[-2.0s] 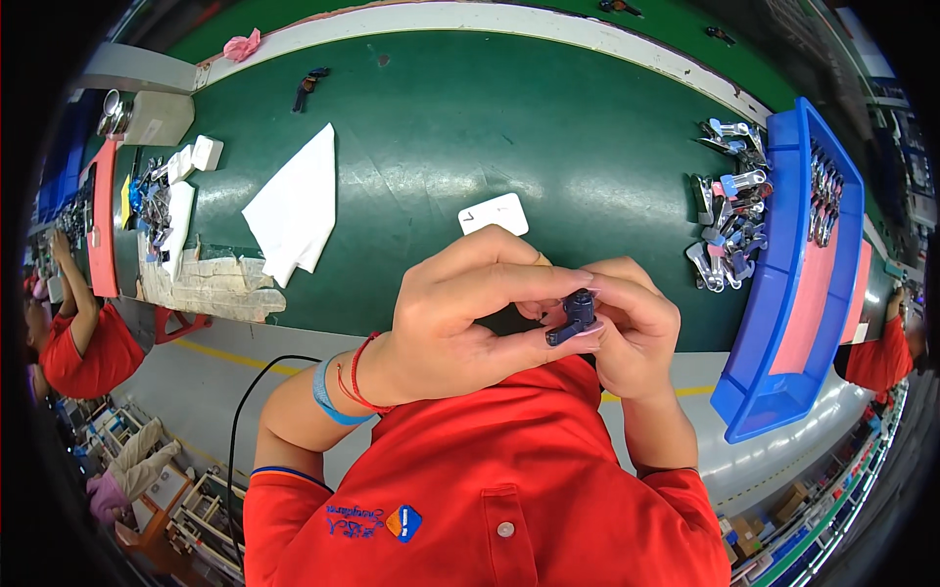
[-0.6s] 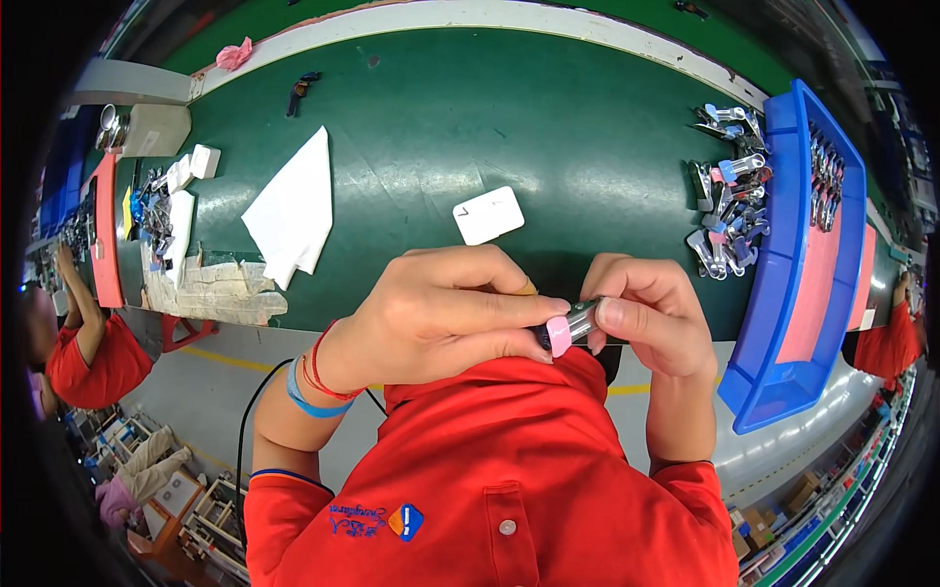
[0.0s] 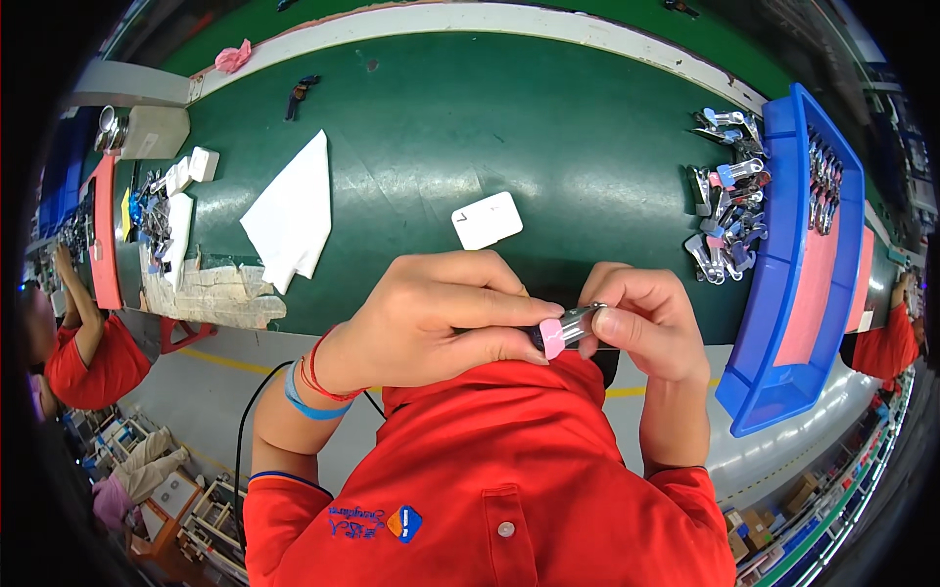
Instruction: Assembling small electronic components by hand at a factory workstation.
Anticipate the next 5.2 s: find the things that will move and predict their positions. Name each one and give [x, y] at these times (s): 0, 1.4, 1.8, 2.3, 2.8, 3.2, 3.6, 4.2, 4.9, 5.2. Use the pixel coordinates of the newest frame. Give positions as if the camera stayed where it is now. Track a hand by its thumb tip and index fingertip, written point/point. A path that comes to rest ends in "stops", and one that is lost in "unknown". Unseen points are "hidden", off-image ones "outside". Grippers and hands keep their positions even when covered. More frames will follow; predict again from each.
dark blue earbud: outside outside outside [384, 156] [460, 204] [473, 213] [481, 224] [495, 245] [498, 279] [502, 275]
left hand: [527, 352]/[551, 311] [567, 331]/[578, 317] [514, 297]/[524, 283] [420, 194]/[438, 163] [466, 224]/[473, 185] [478, 237]/[478, 200] [476, 249]/[480, 212] [489, 269]/[498, 238] [484, 294]/[492, 268] [483, 297]/[488, 266]
right hand: [602, 323]/[592, 321] [843, 167]/[846, 168] outside [457, 199]/[453, 161] [512, 232]/[498, 184] [520, 236]/[513, 200] [519, 244]/[511, 212] [523, 259]/[513, 233] [512, 292]/[519, 259] [515, 293]/[515, 260]

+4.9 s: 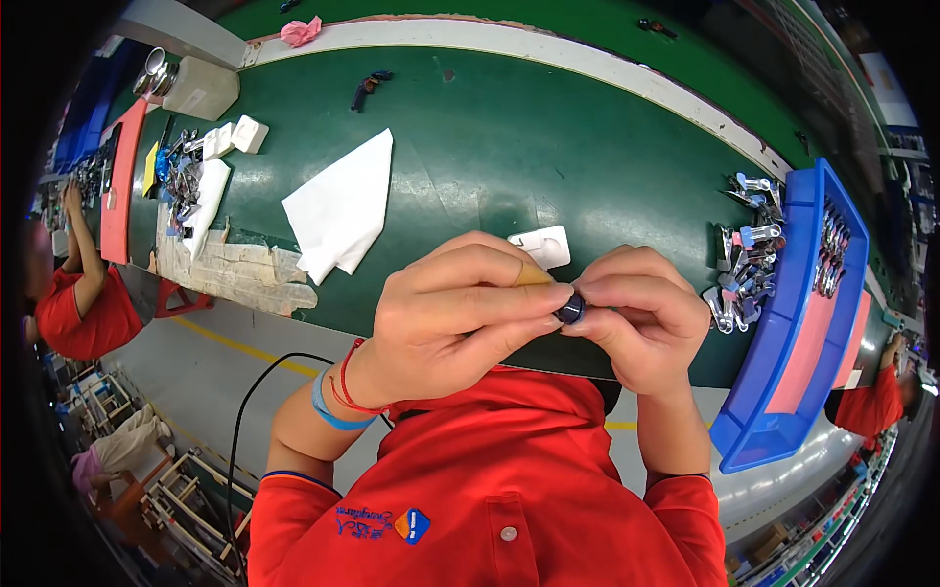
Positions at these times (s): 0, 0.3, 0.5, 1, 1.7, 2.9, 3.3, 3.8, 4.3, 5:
dark blue earbud: [568, 308] [572, 305] [573, 307] [553, 287] [560, 288] [553, 284] [548, 277] [550, 277] [552, 284] [555, 286]
left hand: [540, 318]/[559, 296] [539, 320]/[555, 294] [540, 322]/[558, 299] [533, 307]/[547, 278] [531, 307]/[547, 274] [531, 305]/[545, 277] [528, 285]/[544, 262] [526, 284]/[538, 263] [522, 282]/[542, 269] [526, 308]/[543, 272]
right hand: [564, 319]/[579, 291] [566, 320]/[574, 292] [567, 321]/[576, 292] [563, 303]/[559, 276] [566, 308]/[567, 271] [561, 306]/[556, 276] [564, 291]/[557, 257] [570, 291]/[561, 260] [580, 290]/[562, 264] [565, 310]/[565, 273]

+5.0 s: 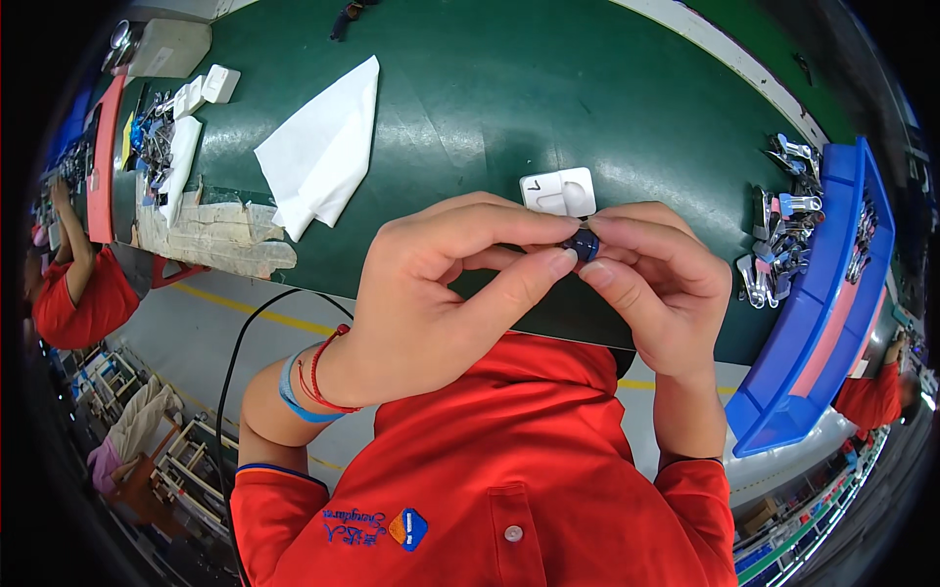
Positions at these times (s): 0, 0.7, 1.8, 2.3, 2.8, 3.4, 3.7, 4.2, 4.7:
dark blue earbud: [583, 245] [594, 266] [599, 278] [598, 280] [597, 288] [598, 332] [598, 345] [600, 360] [618, 259]
left hand: [543, 270]/[567, 225] [545, 286]/[571, 253] [549, 294]/[575, 269] [547, 300]/[574, 267] [545, 302]/[577, 279] [548, 328]/[575, 326] [544, 350]/[567, 348] [554, 358]/[580, 359] [572, 252]/[595, 235]
right hand: [591, 273]/[594, 229] [588, 289]/[599, 247] [603, 293]/[607, 258] [597, 303]/[606, 255] [590, 303]/[601, 270] [589, 331]/[602, 308] [582, 364]/[603, 330] [591, 357]/[605, 345] [641, 232]/[635, 252]

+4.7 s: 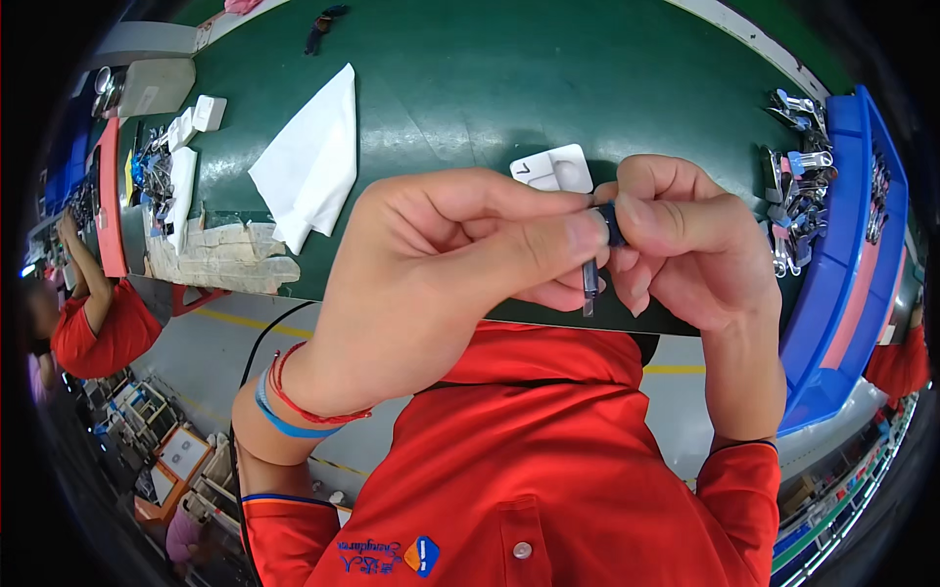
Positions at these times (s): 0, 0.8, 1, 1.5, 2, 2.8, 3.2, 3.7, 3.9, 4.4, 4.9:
dark blue earbud: [605, 230] [596, 221] [606, 217] [612, 225] [614, 225] [622, 231] [533, 128] [367, 53] stops
dark blue earbud: hidden hidden hidden hidden hidden hidden outside outside outside [476, 48] [483, 110]
left hand: [561, 231]/[585, 211] [563, 205]/[586, 198] [564, 208]/[589, 199] [560, 216]/[587, 208] [561, 221]/[587, 210] [571, 236]/[588, 217] [510, 168]/[518, 140] [411, 109]/[395, 73] [373, 109]/[359, 76] [406, 83]/[415, 30] [401, 146]/[399, 89]
right hand: [633, 202]/[631, 225] [637, 190]/[600, 208] [632, 201]/[596, 205] [620, 262]/[605, 178] [635, 264]/[612, 189] [649, 244]/[614, 190] [616, 174]/[592, 139] outside outside [450, 84]/[432, 60] [510, 160]/[461, 70]

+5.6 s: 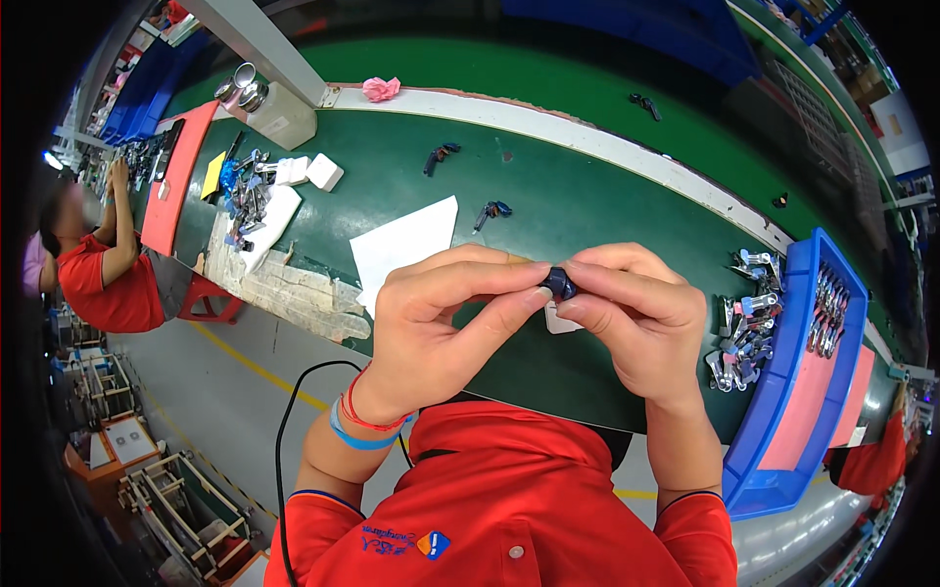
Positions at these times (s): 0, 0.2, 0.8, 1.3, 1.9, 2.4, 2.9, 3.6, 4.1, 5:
dark blue earbud: [558, 283] [561, 284] [564, 291] [566, 301] [562, 317] [565, 328] [564, 325] [566, 334] [552, 314] [579, 338]
left hand: [526, 304]/[539, 272] [527, 304]/[540, 272] [530, 309]/[546, 280] [532, 315]/[549, 290] [525, 329]/[544, 306] [519, 331]/[536, 315] [532, 335]/[546, 311] [532, 348]/[549, 323] [524, 332]/[537, 306] [563, 360]/[578, 320]
right hand: [563, 313]/[565, 278] [567, 311]/[573, 273] [568, 311]/[573, 283] [570, 313]/[573, 292] [568, 324]/[573, 299] [556, 355]/[585, 288] [562, 343]/[565, 311] [570, 341]/[566, 318] [563, 338]/[560, 302] [590, 348]/[600, 324]

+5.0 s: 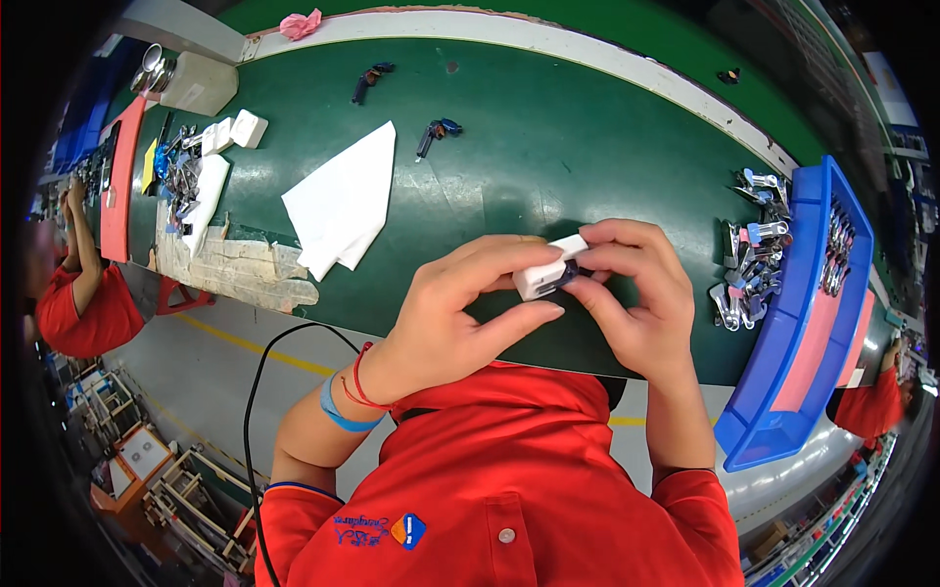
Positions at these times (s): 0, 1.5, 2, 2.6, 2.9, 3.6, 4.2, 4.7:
dark blue earbud: [561, 276] [561, 264] [547, 199] [574, 255] [576, 267] [566, 313] [565, 334] [562, 341]
small white earbud jig block: [546, 270] [533, 232] stops
gray-tipped metal spring clip: hidden hidden [662, 226] [604, 260] [604, 271] [595, 312] [595, 327] [592, 337]
left hand: [543, 306]/[558, 256] [548, 268]/[566, 247] [529, 206]/[552, 191] [546, 246]/[569, 242] [549, 261]/[572, 259] [542, 330]/[572, 288] [542, 347]/[574, 310] [538, 359]/[573, 316]
right hand: [576, 287]/[586, 259] [718, 234]/[747, 219] [671, 250]/[682, 202] [648, 277]/[646, 273] [645, 286]/[642, 284] [618, 325]/[609, 316] [620, 323]/[613, 321] [619, 348]/[614, 355]

